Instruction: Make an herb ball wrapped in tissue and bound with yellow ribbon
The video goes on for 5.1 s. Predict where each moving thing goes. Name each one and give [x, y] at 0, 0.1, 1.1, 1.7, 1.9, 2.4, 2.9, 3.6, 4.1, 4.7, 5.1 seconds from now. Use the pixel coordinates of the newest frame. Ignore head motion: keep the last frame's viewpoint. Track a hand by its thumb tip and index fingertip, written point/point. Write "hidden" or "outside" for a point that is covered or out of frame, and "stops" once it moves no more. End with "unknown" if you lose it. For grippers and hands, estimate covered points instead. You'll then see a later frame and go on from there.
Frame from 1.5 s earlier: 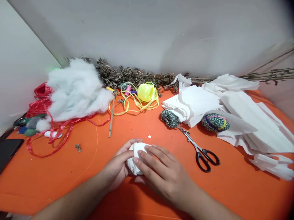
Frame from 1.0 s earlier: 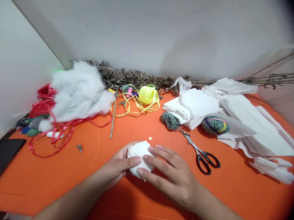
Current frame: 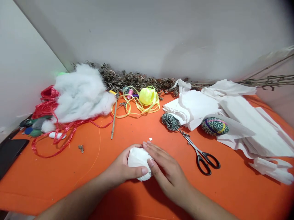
white tissue-wrapped herb ball: [140, 163] [139, 167] [146, 152] [156, 155] [157, 156] [153, 151] [149, 144] [150, 151] [149, 150] [149, 145] [154, 154]
left hand: [148, 170]/[145, 152] [149, 173]/[147, 157] [137, 149]/[133, 131] [170, 174]/[161, 134] [155, 152]/[157, 134] [161, 156]/[156, 138] [141, 132]/[144, 135] [152, 147]/[147, 136] [150, 143]/[154, 138] [151, 145]/[149, 135] [161, 159]/[157, 142]
right hand: [148, 163]/[141, 146] [149, 165]/[139, 149] [156, 146]/[147, 135] [166, 142]/[151, 144] [165, 142]/[150, 145] [165, 143]/[159, 130] [163, 154]/[151, 145] [167, 156]/[159, 162] [159, 159]/[151, 157] [185, 144]/[192, 124] [167, 150]/[154, 137]

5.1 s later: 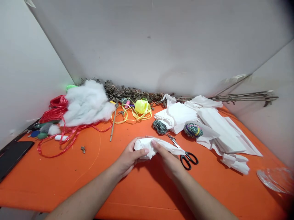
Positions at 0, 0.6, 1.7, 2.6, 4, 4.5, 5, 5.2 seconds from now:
white tissue-wrapped herb ball: [145, 148] [142, 148] [143, 147] [143, 143] [140, 151] [145, 152] [145, 159] [145, 157]
left hand: [150, 150]/[148, 140] [148, 148]/[147, 141] [144, 141]/[147, 140] [148, 146]/[144, 136] [144, 143]/[147, 141] [140, 136]/[151, 141] [145, 147]/[149, 148] [145, 151]/[150, 150]
right hand: [154, 143]/[145, 135] [152, 148]/[146, 139] [148, 153]/[155, 131] [152, 142]/[152, 145] [144, 155]/[138, 141] [145, 159]/[140, 142] [152, 168]/[144, 154] [154, 165]/[145, 153]

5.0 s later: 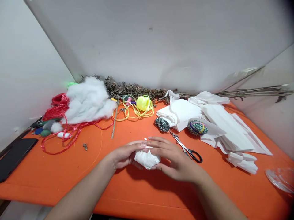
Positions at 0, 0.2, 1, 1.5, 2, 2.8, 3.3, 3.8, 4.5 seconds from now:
white tissue-wrapped herb ball: [147, 158] [146, 156] [143, 141] [147, 146] [144, 149] [144, 147] [143, 142] [143, 142] [146, 143]
left hand: [147, 145]/[151, 146] [147, 149]/[152, 148] [149, 146]/[142, 136] [148, 142]/[149, 138] [144, 141]/[146, 134] [144, 139]/[148, 139] [145, 140]/[144, 134] [146, 140]/[143, 134] [152, 154]/[142, 131]
right hand: [154, 167]/[145, 153] [157, 164]/[147, 152] [151, 143]/[150, 138] [153, 146]/[150, 142] [150, 152]/[145, 147] [151, 155]/[145, 148] [150, 149]/[152, 143] [151, 147]/[149, 147] [153, 146]/[149, 139]

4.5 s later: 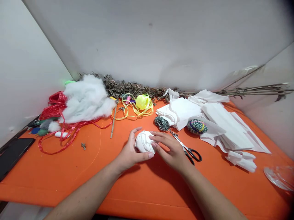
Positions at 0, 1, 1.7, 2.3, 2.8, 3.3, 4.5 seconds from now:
white tissue-wrapped herb ball: [145, 142] [143, 145] [144, 147] [145, 142] [148, 144] [146, 146] [147, 149]
left hand: [152, 153]/[142, 130] [144, 142]/[143, 135] [144, 139]/[144, 133] [147, 140]/[147, 134] [149, 150]/[151, 143] [148, 145]/[147, 134] [148, 143]/[147, 139]
right hand: [153, 145]/[149, 138] [150, 150]/[146, 143] [144, 159]/[142, 147] [147, 155]/[148, 146] [152, 142]/[150, 137] [148, 153]/[147, 138] [140, 155]/[142, 137]

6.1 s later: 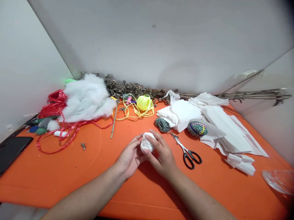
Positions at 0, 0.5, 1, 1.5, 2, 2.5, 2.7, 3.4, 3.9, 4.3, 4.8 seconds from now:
white tissue-wrapped herb ball: [147, 143] [142, 136] [135, 131] [145, 140] [136, 151] [134, 129] [140, 132] [146, 137] [146, 142] [146, 143] [139, 136]
left hand: [143, 141]/[144, 135] [137, 136]/[137, 130] [130, 132]/[130, 127] [140, 138]/[141, 133] [134, 141]/[145, 132] [127, 128]/[130, 122] [133, 131]/[134, 125] [140, 135]/[139, 128] [143, 140]/[141, 135] [143, 140]/[139, 137] [137, 135]/[132, 132]
right hand: [146, 150]/[145, 136] [152, 138]/[153, 123] [143, 108]/[140, 108] [186, 121]/[182, 120] [163, 166]/[163, 176] [210, 199]/[205, 207] [212, 137]/[200, 135] [160, 146]/[168, 134] [146, 150]/[142, 144] [146, 151]/[142, 144] [164, 145]/[164, 144]

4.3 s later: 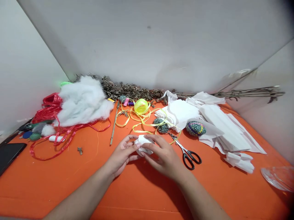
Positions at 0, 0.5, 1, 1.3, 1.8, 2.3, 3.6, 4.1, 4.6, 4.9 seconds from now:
white tissue-wrapped herb ball: [144, 145] [137, 138] [143, 143] [144, 146] [145, 148] [145, 149] [144, 149] [144, 151] [146, 152] [147, 152]
left hand: [141, 142]/[137, 138] [135, 137]/[130, 134] [142, 144]/[136, 140] [144, 147]/[138, 142] [144, 147]/[138, 143] [143, 147]/[139, 142] [147, 152]/[142, 141] [147, 155]/[144, 143] [150, 160]/[147, 145] [150, 162]/[146, 143]
right hand: [145, 153]/[141, 146] [163, 146]/[163, 145] [155, 140]/[155, 139] [146, 146]/[146, 149] [146, 147]/[142, 141] [144, 154]/[141, 139] [146, 156]/[141, 141] [145, 159]/[140, 142] [153, 147]/[144, 140] [155, 146]/[145, 140]

